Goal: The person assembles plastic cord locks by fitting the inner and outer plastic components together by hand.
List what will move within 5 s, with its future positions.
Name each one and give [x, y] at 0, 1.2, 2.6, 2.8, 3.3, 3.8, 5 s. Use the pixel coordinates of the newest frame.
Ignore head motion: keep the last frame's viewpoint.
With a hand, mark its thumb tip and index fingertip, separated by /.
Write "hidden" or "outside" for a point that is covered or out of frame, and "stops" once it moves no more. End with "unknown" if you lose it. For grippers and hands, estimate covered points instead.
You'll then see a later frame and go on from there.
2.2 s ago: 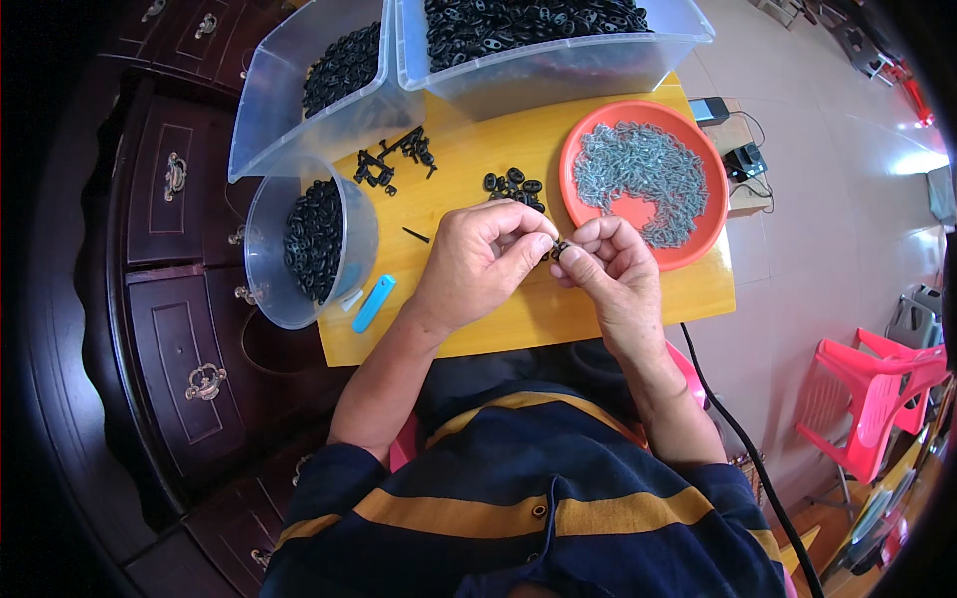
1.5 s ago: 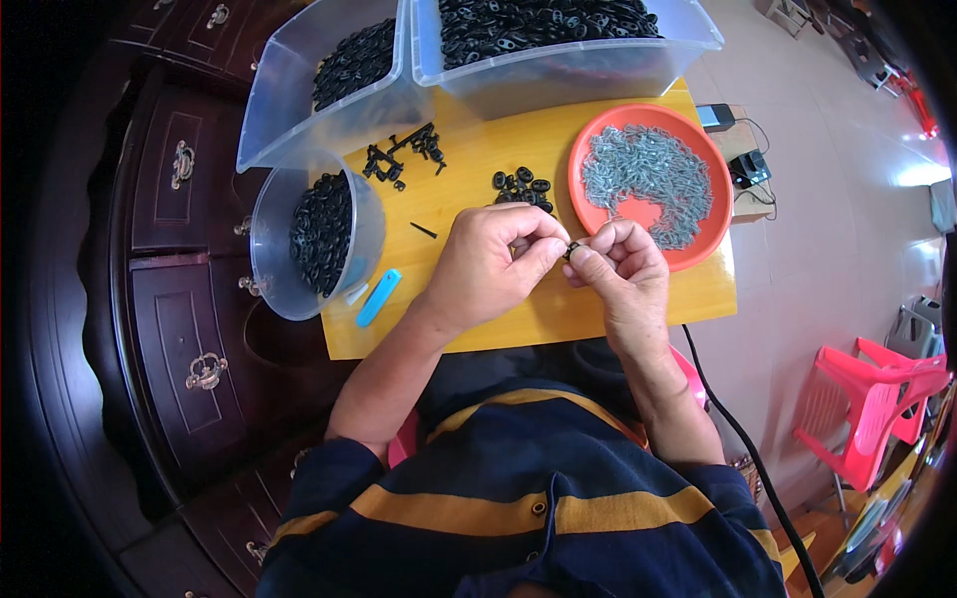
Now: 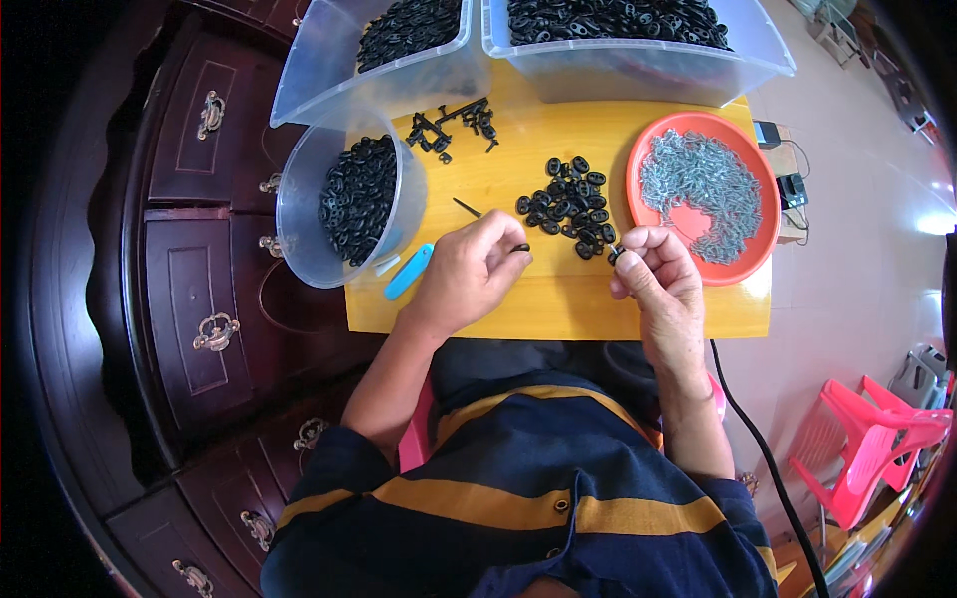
black cord lock inner plunger: [616, 254] [638, 240] [632, 247] [629, 248] [612, 258] stops
black oval cord lock shell: [520, 248] [600, 246] [577, 236] [576, 236] [558, 219] [574, 235] [591, 257]
left hand: [518, 263]/[513, 253] [606, 258]/[606, 248] [584, 247]/[597, 226] [576, 242]/[597, 226] [558, 225]/[567, 206] [572, 252]/[586, 218] [584, 272]/[603, 242]
right hand: [625, 257]/[628, 239] [650, 242]/[646, 227] [641, 246]/[640, 230] [640, 248]/[639, 233] [620, 261]/[623, 245] [616, 264]/[619, 247] [610, 266]/[616, 250]

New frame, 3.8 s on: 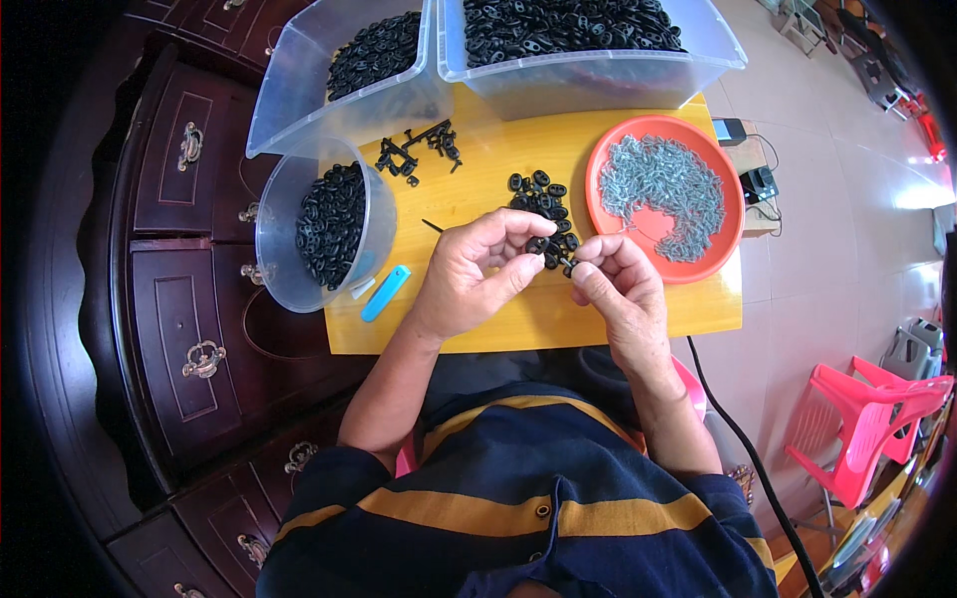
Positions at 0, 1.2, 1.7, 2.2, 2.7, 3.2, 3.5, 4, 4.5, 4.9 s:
black oval cord lock shell: [537, 245] [555, 265] [561, 269] [572, 267] [580, 259] [578, 262] [573, 266] [574, 265] [587, 260] [585, 259]
left hand: [536, 262]/[548, 228] [549, 280]/[565, 250] [555, 286]/[573, 256] [579, 292]/[591, 228] [583, 273]/[586, 234] [575, 286]/[590, 239] [562, 278]/[582, 249] [567, 282]/[584, 251] [586, 276]/[594, 231] [590, 269]/[596, 238]
right hand: [580, 270]/[582, 254] [575, 273]/[579, 257] [577, 271]/[586, 257] [584, 268]/[597, 257] [601, 257]/[605, 248] [596, 259]/[605, 250] [590, 263]/[599, 252] [592, 261]/[601, 252] [604, 257]/[611, 244] [608, 255]/[611, 244]

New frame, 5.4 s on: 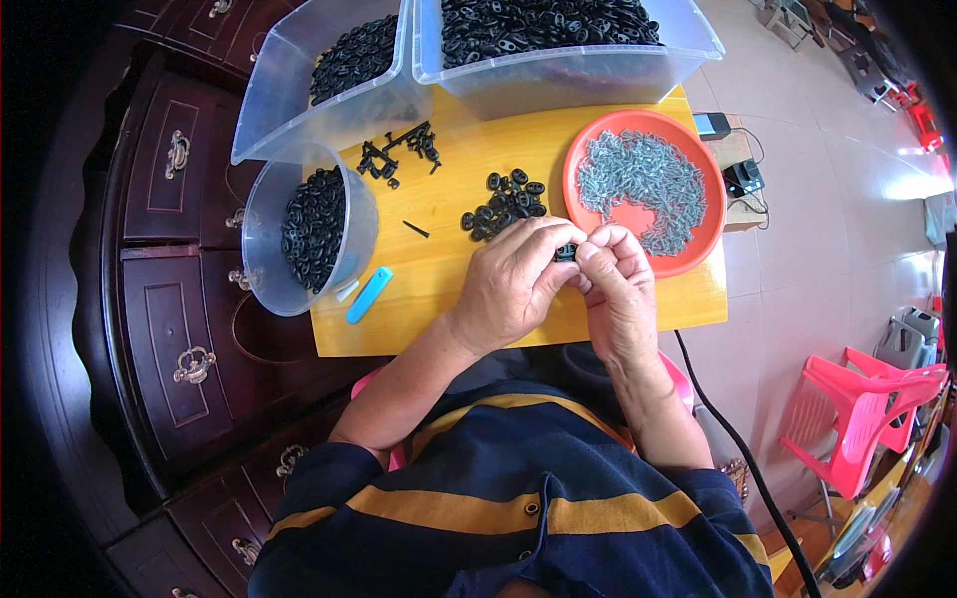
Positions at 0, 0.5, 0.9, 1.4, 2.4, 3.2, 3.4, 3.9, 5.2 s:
black oval cord lock shell: [565, 253] [564, 250] [573, 251] [564, 254] [529, 259] hidden hidden hidden hidden
left hand: [578, 263]/[575, 236] [573, 258]/[571, 240] [577, 260]/[589, 220] [570, 266]/[577, 237] [520, 261]/[527, 250] [483, 239]/[486, 219] [480, 246]/[481, 225] [481, 227]/[473, 212] [495, 235]/[490, 233]
right hand: [587, 250]/[595, 241] [584, 251]/[590, 242] [592, 245]/[596, 232] [585, 251]/[591, 240] [550, 276]/[554, 264] [520, 308]/[524, 303] [521, 309]/[523, 302] [521, 308]/[525, 301] [530, 283]/[533, 279]

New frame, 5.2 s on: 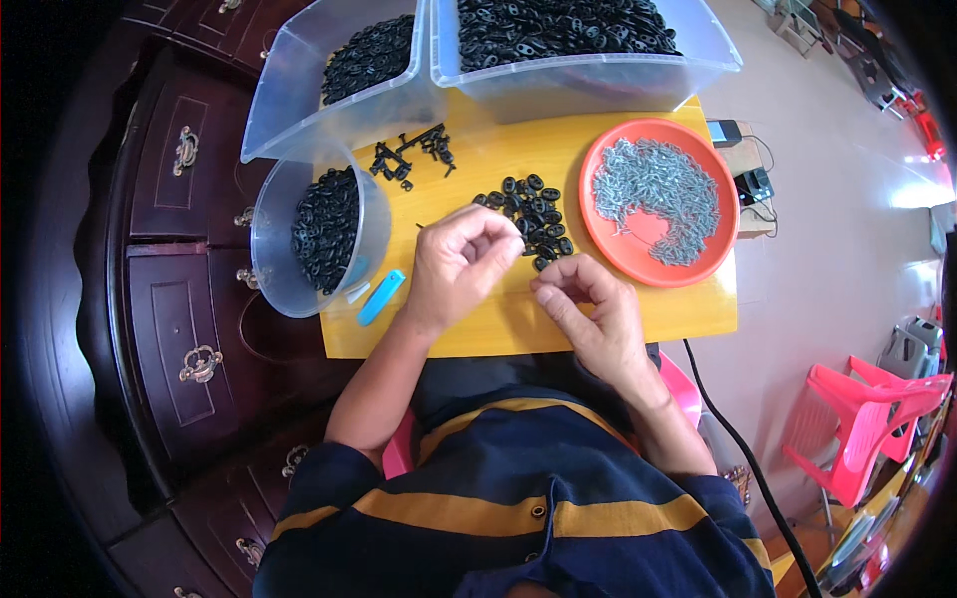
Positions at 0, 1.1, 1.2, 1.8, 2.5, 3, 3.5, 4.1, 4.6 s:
black cord lock inner plunger: hidden hidden hidden [538, 341] [588, 261] [594, 254] [584, 259] stops
left hand: [510, 241]/[506, 239] [597, 263]/[615, 233] [595, 261]/[609, 232] [589, 259]/[601, 250] [551, 231]/[544, 227] [569, 255]/[567, 250] [563, 254]/[563, 246] [557, 262]/[555, 260] [538, 252]/[543, 243]
right hand: [545, 290]/[547, 285] [552, 363]/[534, 365] [550, 356]/[532, 358] [547, 338]/[532, 336] [594, 263]/[583, 256] [602, 254]/[594, 234] [592, 259]/[591, 242] [582, 271]/[587, 262] [583, 266]/[587, 248]

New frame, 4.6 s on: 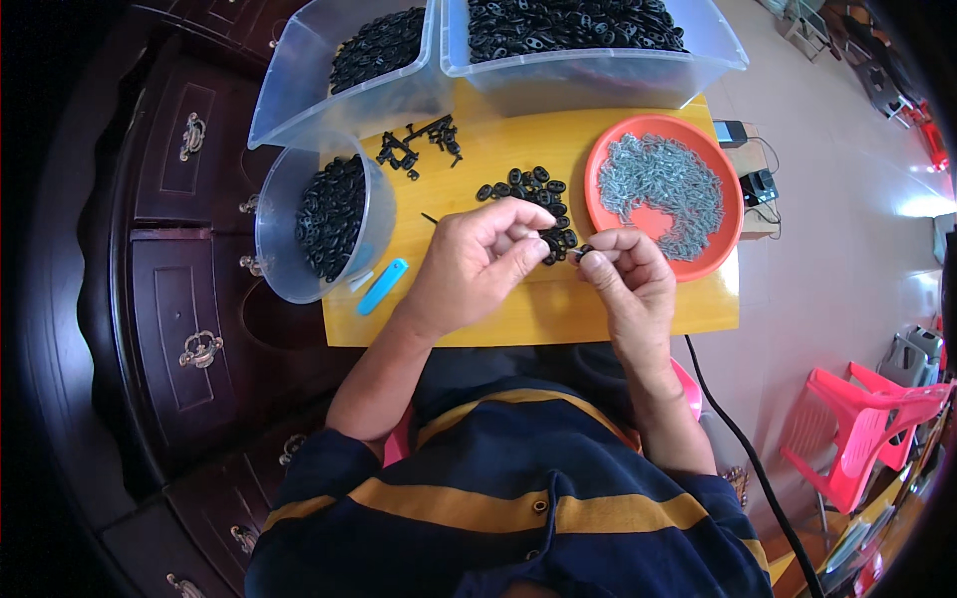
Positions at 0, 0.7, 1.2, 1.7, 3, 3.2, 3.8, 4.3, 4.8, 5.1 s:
black oval cord lock shell: hidden [478, 239] [490, 248] [606, 322] [551, 245] [555, 250] [560, 251] [568, 254] [570, 262] [579, 251]
left hand: [543, 242]/[549, 233] [473, 248]/[472, 230] [483, 251]/[478, 245] [599, 321]/[603, 317] [543, 248]/[548, 231] [546, 254]/[553, 235] [552, 252]/[557, 234] [558, 252]/[565, 241] [561, 254]/[574, 238] [584, 274]/[587, 220]
right hand: [588, 257]/[593, 239] [603, 249]/[602, 234] [597, 253]/[599, 236] [598, 249]/[594, 235] [591, 257]/[594, 240] [584, 260]/[587, 244] [582, 260]/[586, 247] [581, 263]/[583, 243] [578, 260]/[566, 254] [594, 250]/[575, 248]

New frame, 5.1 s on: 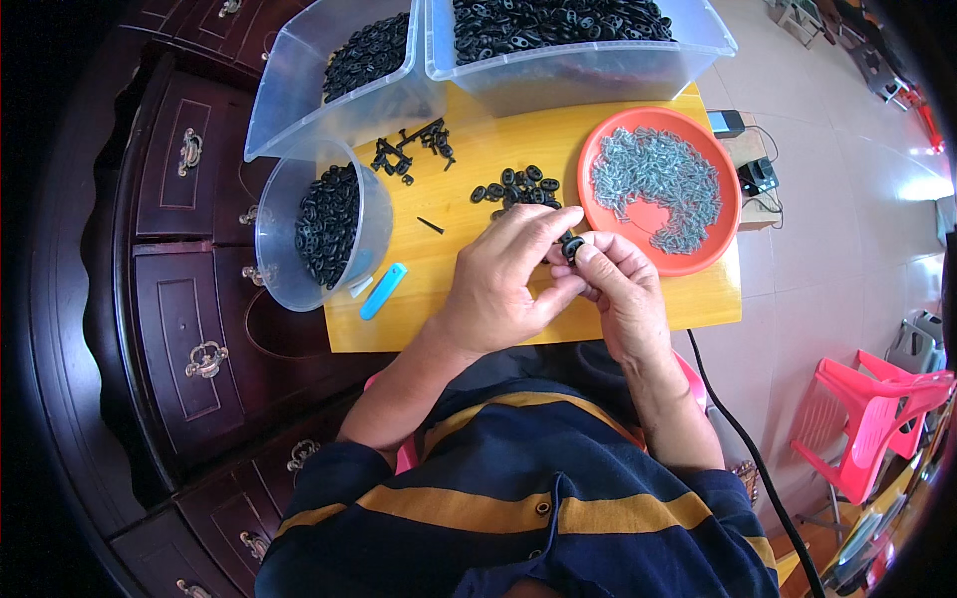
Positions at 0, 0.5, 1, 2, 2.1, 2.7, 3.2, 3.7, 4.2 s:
black oval cord lock shell: [573, 250] [570, 255] [570, 254] [575, 261] [551, 262] hidden hidden hidden hidden
left hand: [579, 272]/[578, 218] [572, 268]/[576, 233] [569, 267]/[576, 235] [580, 276]/[583, 248] [554, 271]/[558, 256] [467, 206]/[470, 184] [515, 241]/[512, 228] [519, 238]/[525, 221] [532, 252]/[534, 235]
right hand: [588, 248]/[569, 246] [596, 244]/[577, 252] [591, 246]/[573, 253] [595, 254]/[581, 265] [576, 259]/[565, 270] [553, 283]/[550, 281] [544, 295]/[547, 287] stops

